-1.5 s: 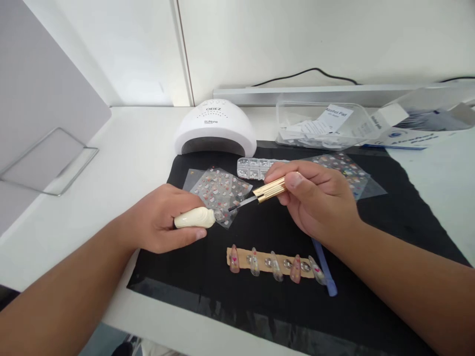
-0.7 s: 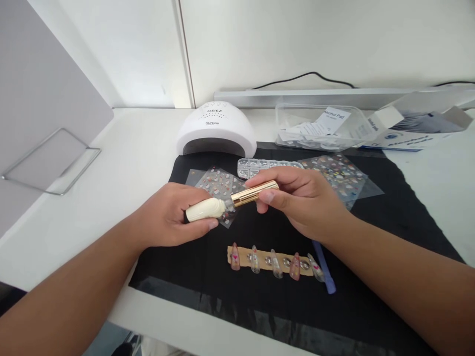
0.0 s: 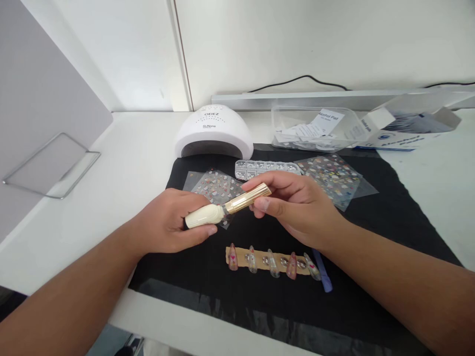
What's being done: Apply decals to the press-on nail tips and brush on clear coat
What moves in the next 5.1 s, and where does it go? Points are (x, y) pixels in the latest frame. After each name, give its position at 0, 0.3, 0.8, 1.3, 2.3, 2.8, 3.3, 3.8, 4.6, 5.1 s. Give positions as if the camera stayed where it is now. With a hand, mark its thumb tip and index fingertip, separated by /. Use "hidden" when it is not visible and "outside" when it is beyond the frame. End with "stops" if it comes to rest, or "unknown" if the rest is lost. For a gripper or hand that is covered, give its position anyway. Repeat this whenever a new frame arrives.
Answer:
cream-colored clear coat bottle: (205, 216) (204, 217) (194, 210) (194, 209) (194, 209) (194, 209) (194, 209) (194, 208) (196, 210) (200, 216)
gold polish cap with brush: (247, 199) (249, 196) (264, 203) (247, 221) (247, 217) (248, 209) (250, 209) (251, 215) (258, 200) (273, 178)
left hand: (213, 223)/(202, 226) (213, 225)/(202, 226) (205, 218)/(195, 221) (203, 215)/(199, 217) (203, 215)/(203, 217) (202, 215)/(198, 215) (203, 216)/(198, 216) (202, 215)/(200, 215) (204, 215)/(202, 216) (209, 224)/(202, 223)
right hand: (244, 203)/(244, 191) (244, 199)/(246, 191) (267, 193)/(260, 196) (240, 215)/(245, 221) (238, 209)/(249, 219) (238, 201)/(251, 213) (242, 199)/(253, 213) (242, 207)/(253, 216) (258, 188)/(253, 195) (281, 166)/(267, 170)

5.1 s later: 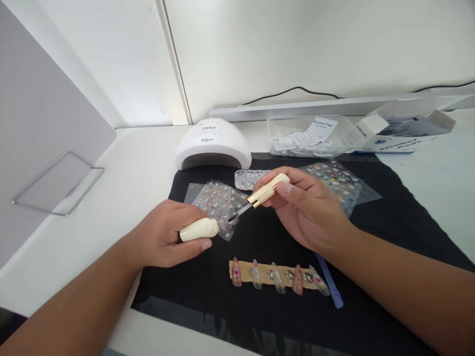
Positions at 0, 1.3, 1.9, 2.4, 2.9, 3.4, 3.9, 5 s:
gold polish cap with brush: (268, 191) (264, 208) (246, 235) (246, 234) (247, 228) (247, 225) (264, 193) (254, 203)
left hand: (209, 238)/(202, 237) (204, 230)/(198, 230) (203, 231)/(192, 233) (203, 231)/(194, 231) (202, 230)/(192, 233) (202, 229)/(193, 232) (206, 237)/(198, 236) (206, 238)/(198, 237)
right hand: (273, 179)/(262, 183) (257, 196)/(259, 202) (241, 226)/(246, 235) (239, 224)/(246, 233) (237, 220)/(247, 230) (237, 216)/(247, 226) (265, 183)/(258, 188) (255, 198)/(250, 197)

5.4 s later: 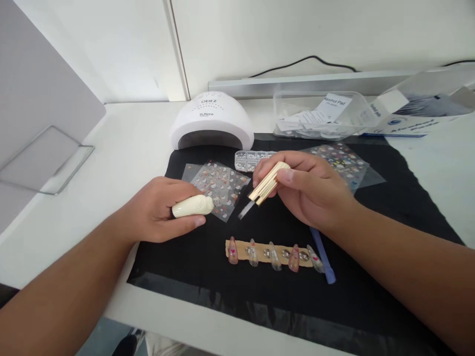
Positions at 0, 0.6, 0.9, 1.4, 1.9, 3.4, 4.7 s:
gold polish cap with brush: (268, 184) (252, 211) (253, 217) (252, 218) (255, 216) (255, 201) (251, 221)
right hand: (272, 171)/(259, 178) (247, 202)/(248, 208) (251, 209)/(248, 213) (250, 211)/(247, 215) (249, 208)/(249, 210) (253, 195)/(253, 200) (253, 211)/(246, 221)

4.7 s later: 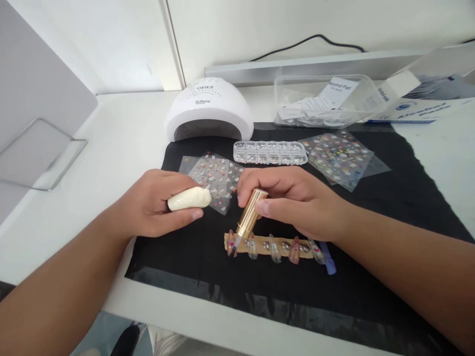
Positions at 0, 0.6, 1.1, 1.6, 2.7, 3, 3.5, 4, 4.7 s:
cream-colored clear coat bottle: (189, 199) (189, 199) (189, 200) (194, 196) (235, 182) (238, 202) (232, 203) (234, 209) (237, 215)
gold polish cap with brush: (251, 214) (252, 211) (259, 217) (274, 182) outside (453, 164) (367, 176) (323, 192) (325, 194)
left hand: (199, 207)/(192, 206) (199, 207)/(194, 205) (200, 206)/(193, 206) (204, 205)/(198, 204) (258, 189)/(236, 204) (253, 212)/(242, 210) (244, 211)/(234, 213) (245, 218)/(235, 221) (248, 224)/(245, 220)
right hand: (252, 203)/(245, 214) (252, 199)/(247, 209) (258, 206)/(253, 217) (272, 172)/(269, 175) unknown

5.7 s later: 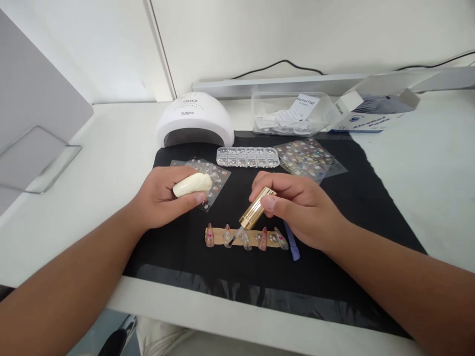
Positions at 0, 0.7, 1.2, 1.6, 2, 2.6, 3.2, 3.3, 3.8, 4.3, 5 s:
cream-colored clear coat bottle: (193, 184) (194, 185) (194, 185) (194, 185) (194, 185) (199, 196) (203, 200) (203, 199) (208, 205) (203, 203) (198, 194)
gold polish cap with brush: (257, 209) (253, 212) (254, 216) (257, 202) (257, 205) (293, 171) (283, 177) (284, 177) (265, 190) (286, 177) (257, 209)
left hand: (205, 191)/(194, 200) (206, 192)/(193, 200) (206, 192)/(194, 200) (205, 192)/(191, 201) (206, 192)/(194, 199) (208, 203)/(208, 199) (212, 207)/(213, 202) (212, 207)/(212, 202) (217, 212)/(218, 209) (213, 211)/(216, 205) (209, 202)/(207, 196)
right hand: (249, 196)/(253, 207) (245, 203)/(249, 210) (246, 213)/(248, 215) (254, 193)/(255, 202) (252, 197)/(253, 205) (309, 158)/(288, 165) (298, 167)/(279, 170) (298, 167)/(278, 171) (266, 184)/(255, 183) (296, 170)/(281, 171) (253, 200)/(253, 210)

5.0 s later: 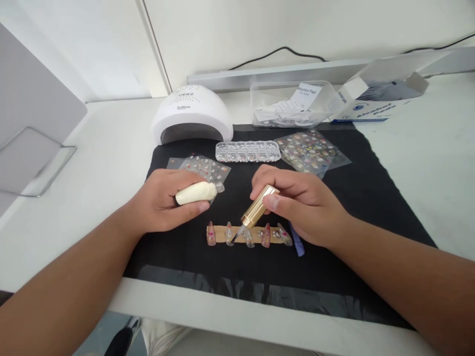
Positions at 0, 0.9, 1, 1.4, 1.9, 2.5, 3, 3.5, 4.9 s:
cream-colored clear coat bottle: (197, 193) (196, 192) (196, 192) (195, 192) (196, 193) (196, 192) (196, 193) (196, 194) (207, 203)
gold polish cap with brush: (259, 206) (257, 209) (255, 209) (259, 208) (259, 204) (258, 203) (260, 196) (260, 189) (263, 183)
left hand: (208, 201)/(206, 195) (207, 198)/(205, 193) (206, 198)/(205, 193) (205, 199)/(205, 193) (205, 199)/(205, 193) (206, 199)/(206, 195) (205, 198)/(205, 194) (206, 198)/(206, 195) (215, 209)/(218, 204)
right hand: (254, 196)/(255, 207) (251, 198)/(254, 207) (248, 199)/(251, 208) (251, 198)/(255, 206) (251, 191)/(256, 201) (249, 190)/(255, 201) (255, 182)/(257, 196) (254, 175)/(263, 192) (265, 173)/(256, 178)

